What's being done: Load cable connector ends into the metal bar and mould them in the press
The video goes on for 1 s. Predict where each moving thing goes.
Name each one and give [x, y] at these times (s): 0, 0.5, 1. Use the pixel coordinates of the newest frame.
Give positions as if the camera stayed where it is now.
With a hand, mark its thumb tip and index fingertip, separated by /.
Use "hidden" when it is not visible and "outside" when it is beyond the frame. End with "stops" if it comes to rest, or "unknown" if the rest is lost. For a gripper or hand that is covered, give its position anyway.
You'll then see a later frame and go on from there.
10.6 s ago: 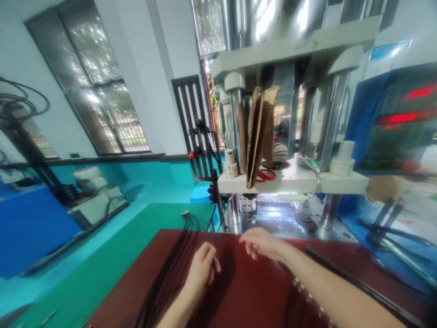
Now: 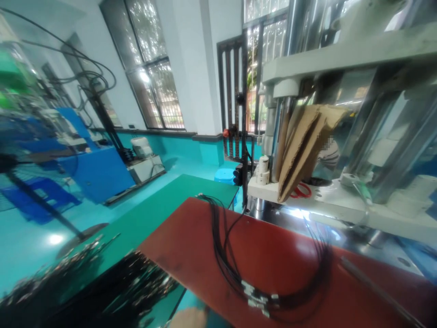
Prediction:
black cable bundle with metal connectors: [220, 248] [222, 251] [232, 252]

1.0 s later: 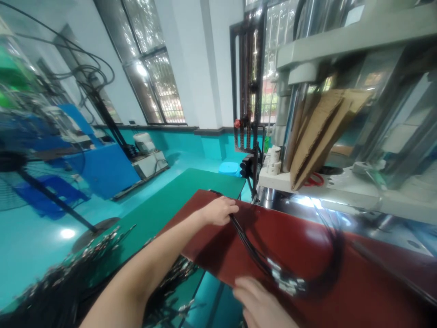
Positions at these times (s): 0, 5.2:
black cable bundle with metal connectors: [244, 239] [251, 231]

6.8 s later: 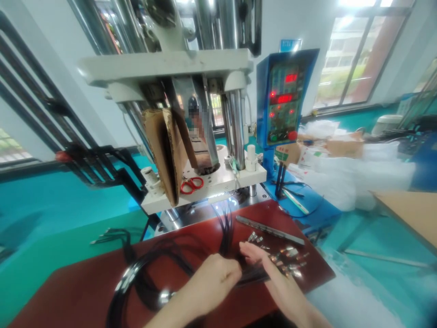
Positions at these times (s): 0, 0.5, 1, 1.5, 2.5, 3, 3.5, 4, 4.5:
left hand: [238, 273]/[227, 287] [270, 277]/[273, 287] [277, 255]/[276, 264] [277, 247]/[279, 255] [268, 246]/[264, 243] [275, 259]/[273, 262] [275, 257]/[273, 258] [268, 240]/[266, 246] [270, 247]/[267, 252]

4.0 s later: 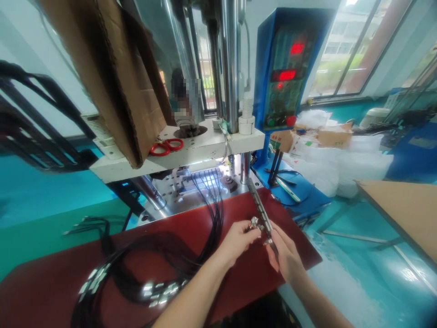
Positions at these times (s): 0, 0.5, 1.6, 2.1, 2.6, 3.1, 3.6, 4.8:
black cable bundle with metal connectors: [157, 241] [157, 240] [155, 241] [155, 239] [152, 240] [148, 243] stops
long metal connector bar: [264, 219] [258, 217] [256, 218] [260, 217] [255, 214] [256, 215] [253, 216] [253, 219]
left hand: [261, 229]/[258, 235] [262, 236]/[259, 240] [255, 222]/[254, 227] [253, 224]/[253, 224] [253, 224]/[253, 224] [241, 210]/[240, 213] [247, 217]/[246, 224] [239, 213]/[236, 220]
right hand: [271, 229]/[263, 220] [265, 229]/[259, 220] [264, 231]/[259, 222] [266, 230]/[262, 222] [263, 233]/[260, 222] [266, 233]/[261, 223] [263, 235]/[257, 225] [262, 236]/[258, 226]

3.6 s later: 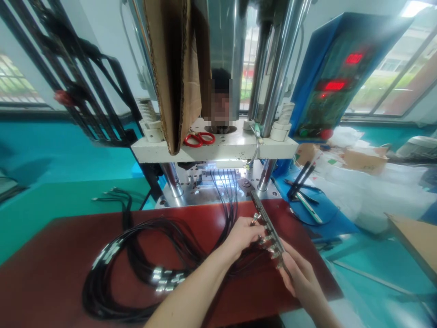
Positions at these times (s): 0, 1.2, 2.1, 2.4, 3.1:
long metal connector bar: [270, 228] [268, 230] [267, 230] [262, 234] [280, 232]
left hand: [266, 227]/[263, 235] [257, 221]/[252, 228] [254, 214]/[251, 222] [256, 218]/[247, 227] [239, 207]/[232, 195]
right hand: [282, 251]/[274, 238] [281, 252]/[274, 239] [281, 252]/[276, 240] [278, 254]/[270, 240] [281, 241]/[277, 241]

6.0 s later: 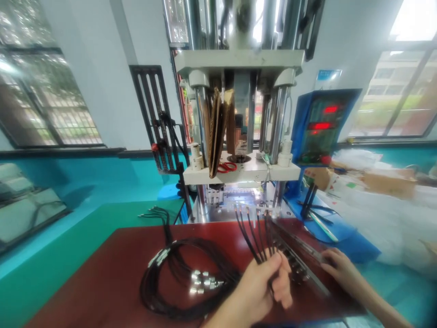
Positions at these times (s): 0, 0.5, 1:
black cable bundle with metal connectors: [263, 260] [290, 273] [232, 224]
long metal connector bar: hidden [302, 216] [299, 247]
left hand: [279, 255]/[288, 269] [313, 299]/[314, 321] [213, 201]/[218, 205]

